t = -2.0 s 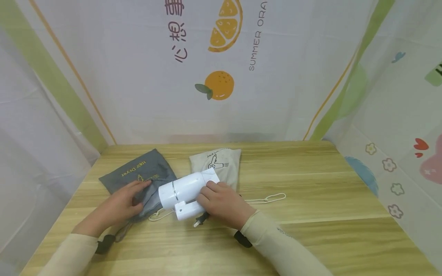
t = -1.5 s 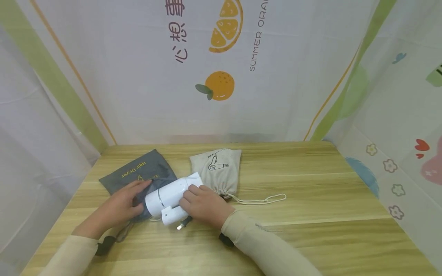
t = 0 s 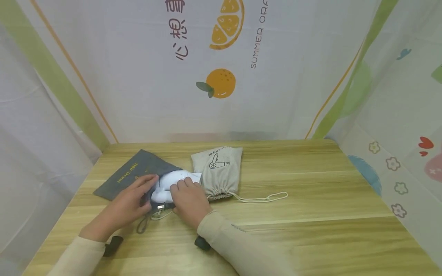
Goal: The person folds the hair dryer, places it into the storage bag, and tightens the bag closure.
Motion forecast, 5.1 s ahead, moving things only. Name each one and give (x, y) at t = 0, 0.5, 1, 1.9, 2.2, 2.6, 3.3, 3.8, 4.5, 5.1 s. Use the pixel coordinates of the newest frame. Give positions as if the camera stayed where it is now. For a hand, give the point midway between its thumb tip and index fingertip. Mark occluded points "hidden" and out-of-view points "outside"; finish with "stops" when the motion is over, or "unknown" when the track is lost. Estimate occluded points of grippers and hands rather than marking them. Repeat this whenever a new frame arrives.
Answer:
white folding hair dryer: (171, 188) (173, 184) (177, 182) (174, 193) (172, 194) (167, 198) (165, 199) (169, 199) stops
dark gray drawstring bag: (138, 176) (137, 179) (138, 178) (136, 181) (137, 181) (144, 173) (166, 166) stops
left hand: (150, 190) (154, 192) (155, 192) (161, 200) (161, 202) (156, 199) (155, 193) (145, 194) (149, 195) (153, 202)
right hand: (171, 202) (169, 199) (164, 198) (173, 178) (167, 181) (166, 187) (169, 190) (180, 185) (180, 186) (178, 194)

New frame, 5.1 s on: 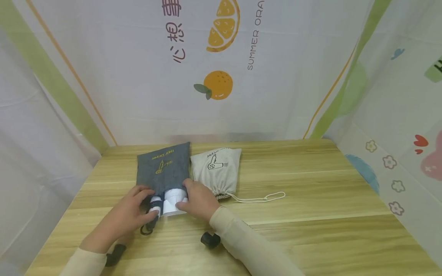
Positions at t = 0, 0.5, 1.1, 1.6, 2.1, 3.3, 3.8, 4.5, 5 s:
dark gray drawstring bag: (164, 169) (163, 169) (164, 170) (164, 172) (164, 173) (163, 173) (164, 172) (167, 175) (167, 180)
left hand: (153, 203) (154, 204) (155, 210) (152, 213) (152, 212) (147, 200) (147, 199) (145, 196) (141, 205)

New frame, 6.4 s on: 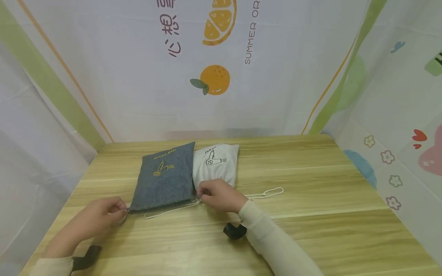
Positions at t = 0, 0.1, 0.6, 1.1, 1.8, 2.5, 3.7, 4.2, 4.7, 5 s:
left hand: (122, 214) (119, 215) (102, 217) (99, 213) (101, 215) (102, 209) (101, 207) (98, 207) (94, 208) (90, 207)
right hand: (197, 199) (199, 200) (211, 196) (211, 193) (216, 196) (222, 189) (235, 186) (238, 186) (243, 187) (246, 187)

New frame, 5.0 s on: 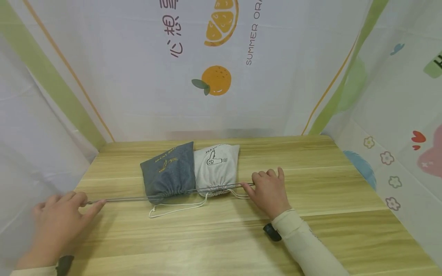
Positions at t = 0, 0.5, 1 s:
left hand: (91, 206) (86, 206) (80, 203)

